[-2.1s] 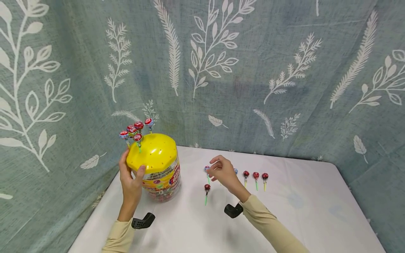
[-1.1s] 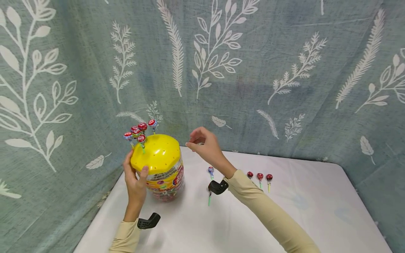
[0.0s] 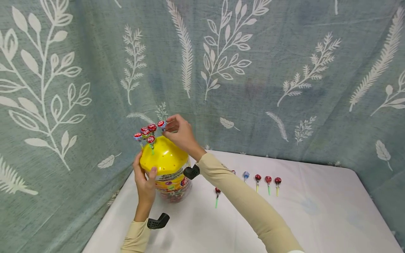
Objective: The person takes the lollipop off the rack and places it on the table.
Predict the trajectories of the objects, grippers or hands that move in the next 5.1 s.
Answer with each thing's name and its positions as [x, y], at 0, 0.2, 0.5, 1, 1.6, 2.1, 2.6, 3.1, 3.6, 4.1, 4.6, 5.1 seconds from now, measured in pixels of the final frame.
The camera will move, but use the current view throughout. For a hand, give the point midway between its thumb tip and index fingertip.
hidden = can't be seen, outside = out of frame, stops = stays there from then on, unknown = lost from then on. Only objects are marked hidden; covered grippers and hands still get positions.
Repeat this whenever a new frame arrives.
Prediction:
blue lollipop with yellow stick: [163, 126] [162, 127] [162, 125] [170, 121] [188, 127] [199, 136] [209, 149] [216, 161] [222, 170] [229, 180] [232, 192] [233, 199]
right hand: [158, 127] [155, 127] [156, 125] [164, 121] [181, 128] [191, 137] [200, 148] [208, 160] [214, 169] [220, 178] [224, 189] [224, 196]

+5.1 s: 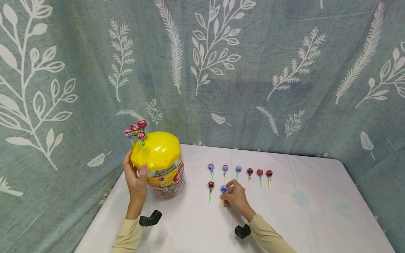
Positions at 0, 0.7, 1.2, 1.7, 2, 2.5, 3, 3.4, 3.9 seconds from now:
right hand: [216, 191] [215, 180] [216, 159] [202, 144] [190, 143] [165, 140] [142, 139] [136, 140] [138, 135]

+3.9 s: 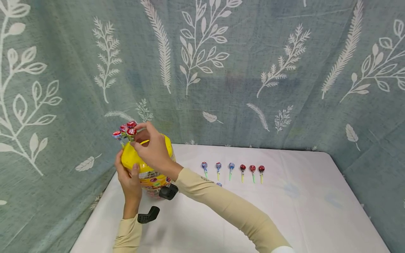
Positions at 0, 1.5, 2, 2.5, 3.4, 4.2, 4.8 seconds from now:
green lollipop with green stick: [132, 135] [176, 149] [197, 156] [213, 169] [231, 188] [228, 190] [230, 200]
right hand: [127, 136] [170, 149] [191, 156] [207, 169] [225, 188] [222, 186] [210, 178]

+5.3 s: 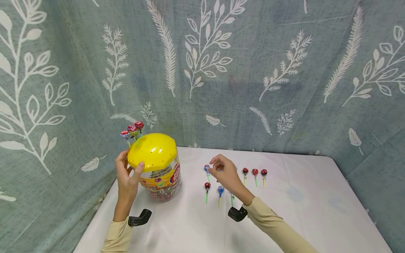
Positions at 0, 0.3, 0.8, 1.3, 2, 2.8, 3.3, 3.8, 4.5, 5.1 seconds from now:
green lollipop with green stick: [133, 131] [133, 131] [133, 131] [133, 131] [130, 134] [139, 130] [167, 132] [190, 140] [219, 159] [228, 170]
right hand: [202, 167] [190, 162] [171, 146] [145, 140] [125, 137] [136, 131] [161, 133] [184, 140] [212, 157] [221, 169]

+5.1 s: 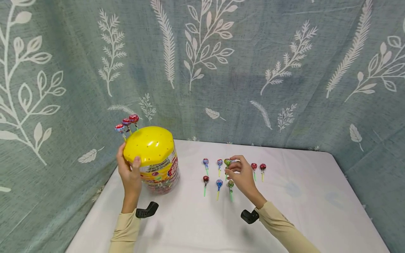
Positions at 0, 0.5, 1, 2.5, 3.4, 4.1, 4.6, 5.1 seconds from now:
green lollipop with green stick: [227, 165] [236, 173] [241, 181] [243, 188] stops
right hand: [220, 164] [227, 172] [233, 181] [233, 178] [192, 145] [148, 124] [125, 121] [126, 114]

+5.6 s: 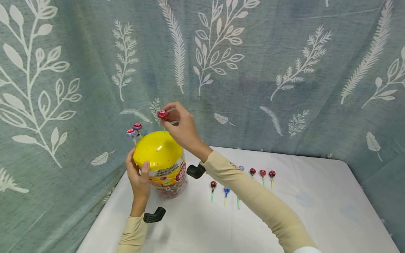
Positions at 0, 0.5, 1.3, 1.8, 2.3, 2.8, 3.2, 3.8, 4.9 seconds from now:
red lollipop with green stick: [163, 117] [183, 120] [221, 135] [244, 151] [260, 168] [267, 182] [267, 191] [265, 197] [264, 197]
right hand: [155, 116] [175, 119] [213, 134] [236, 150] [251, 166] [257, 180] [257, 188] [256, 194] [225, 152]

